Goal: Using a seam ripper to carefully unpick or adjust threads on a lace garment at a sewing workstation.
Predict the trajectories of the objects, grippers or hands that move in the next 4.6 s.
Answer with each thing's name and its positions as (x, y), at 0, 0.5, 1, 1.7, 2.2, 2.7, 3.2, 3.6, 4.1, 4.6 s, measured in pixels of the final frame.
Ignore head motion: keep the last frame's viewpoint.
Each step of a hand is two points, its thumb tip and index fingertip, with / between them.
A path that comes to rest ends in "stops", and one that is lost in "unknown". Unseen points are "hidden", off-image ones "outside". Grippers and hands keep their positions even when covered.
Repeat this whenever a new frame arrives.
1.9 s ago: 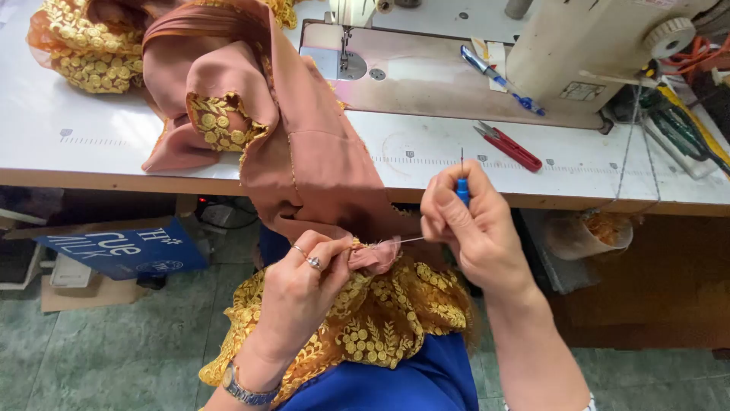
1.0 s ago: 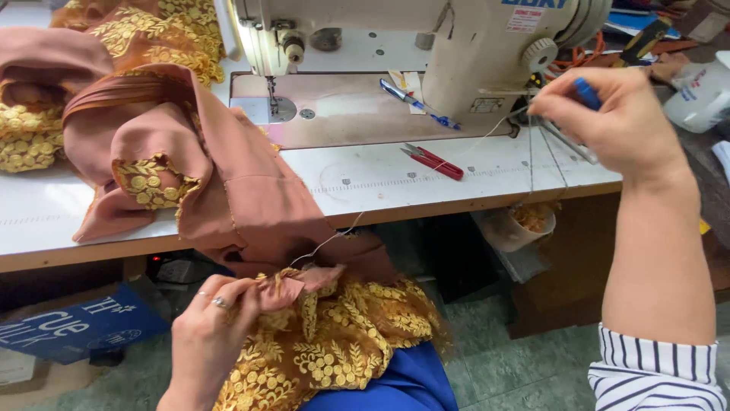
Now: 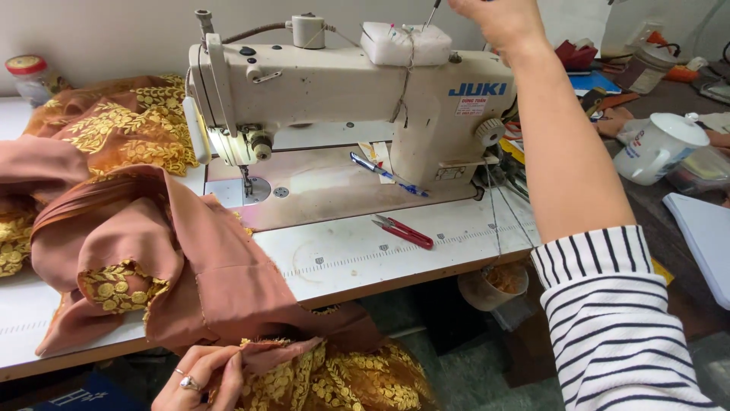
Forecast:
blue-handled seam ripper: (437, 6) (498, 93) (511, 175) (293, 377) (279, 409) outside outside outside outside outside
pink garment with gold lace: (217, 297) (227, 301) (226, 313) (210, 346) stops
left hand: (238, 351)/(244, 352) (253, 362)/(262, 361) (238, 387)/(245, 383) (227, 405)/(238, 404) (239, 400)/(250, 398) (238, 405)/(250, 405) (231, 402)/outside (233, 403)/(251, 408) (241, 405)/(255, 408) (240, 404)/(254, 404)
right hand: (453, 7)/outside (499, 55)/(472, 44) (540, 140)/(508, 109) (254, 394)/(255, 399) (269, 394)/(249, 380) outside/(240, 393) outside/(236, 400) outside/(238, 399) (257, 410)/(238, 398) outside/(242, 398)

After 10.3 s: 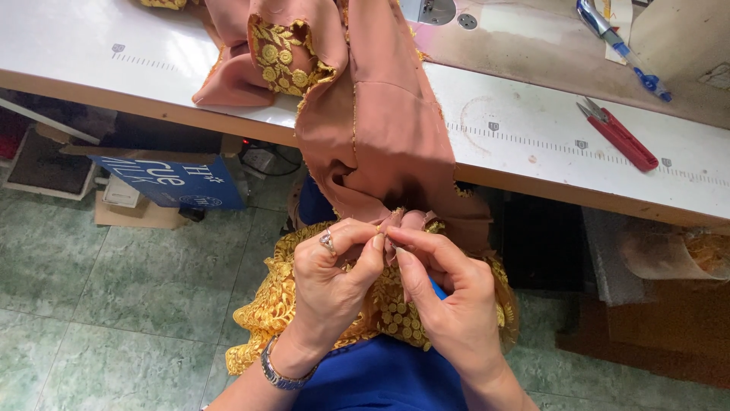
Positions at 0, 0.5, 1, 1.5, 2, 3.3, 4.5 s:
blue-handled seam ripper: (432, 283) (427, 284) (427, 286) (428, 286) (431, 284) (451, 291) (446, 290)
left hand: (382, 236)/(389, 244) (381, 232)/(389, 249) (383, 234)/(391, 249) (385, 239)/(394, 248) (391, 241)/(393, 249) stops
right hand: (400, 256)/(387, 234) (395, 259)/(388, 238) (395, 260)/(390, 239) (398, 260)/(397, 242) (408, 252)/(397, 238) (417, 261)/(408, 239) (413, 258)/(403, 245)

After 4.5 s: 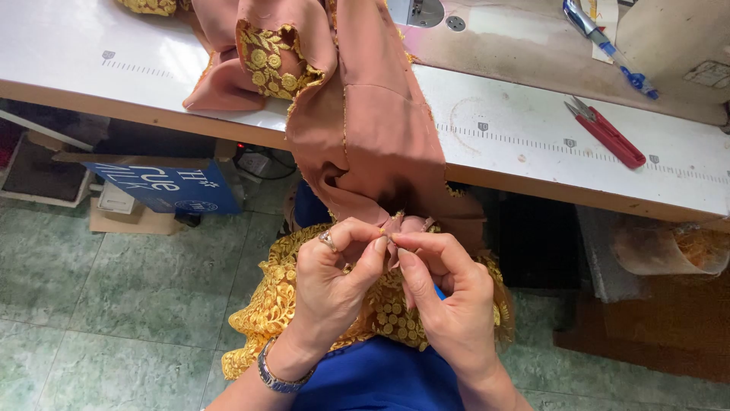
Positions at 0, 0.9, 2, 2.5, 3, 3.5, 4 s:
blue-handled seam ripper: (436, 289) (435, 287) (434, 287) (435, 283) (421, 275) (432, 272) (435, 275)
right hand: (403, 257)/(393, 245) (403, 257)/(392, 240) (400, 256)/(390, 241) (404, 252)/(393, 240) (419, 245)/(397, 234) (406, 245)/(390, 233) (404, 243)/(385, 227)

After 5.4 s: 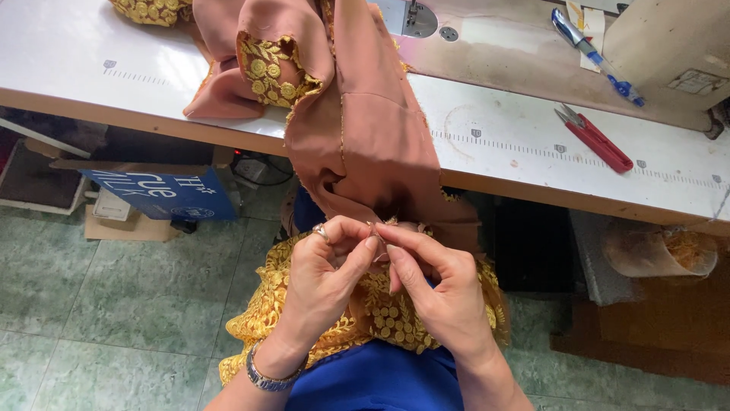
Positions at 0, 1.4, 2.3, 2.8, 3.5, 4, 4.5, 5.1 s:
blue-handled seam ripper: (427, 279) (423, 256) (419, 254) (418, 246) (465, 236) (424, 259) (456, 248) (461, 239)
left hand: (375, 242)/(378, 245) (380, 247)/(375, 252) (380, 241)/(376, 243) (394, 245)/(388, 252) (368, 222)/(369, 225) (367, 230)/(375, 233) (367, 226)/(376, 227) (363, 231)/(371, 233)
right hand: (392, 251)/(375, 227) (387, 247)/(380, 239) (389, 248)/(400, 258) (390, 232)/(417, 261) (430, 209)/(409, 226) (377, 244)/(371, 218) (401, 237)/(402, 233) (405, 241)/(409, 228)

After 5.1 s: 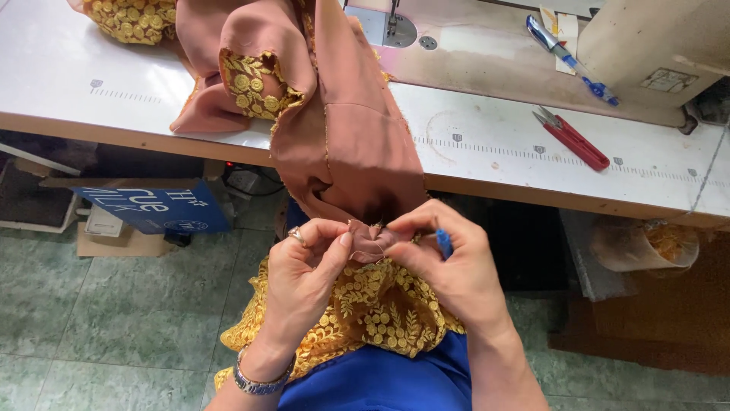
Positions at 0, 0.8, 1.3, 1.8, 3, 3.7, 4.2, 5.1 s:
blue-handled seam ripper: (443, 240) (451, 242) (558, 145) (590, 162) (495, 253) (455, 251) (454, 260) (489, 248)
pink garment with gold lace: (341, 179) (341, 172) (354, 156) (374, 160) (372, 180) (355, 184) stops
left hand: (348, 236)/(357, 238) (276, 211)/(284, 206) (404, 196)/(415, 198) (418, 197)/(423, 202) (403, 225)/(408, 237) (394, 249)/(393, 255) (397, 250)/(402, 253) (398, 253)/(398, 267)
right hand: (389, 244)/(393, 232) (428, 233)/(433, 238) (529, 141)/(527, 135) (554, 158)/(550, 154) (449, 260)/(436, 264) (415, 246)/(424, 268) (415, 251)/(408, 248) (448, 233)/(446, 244)

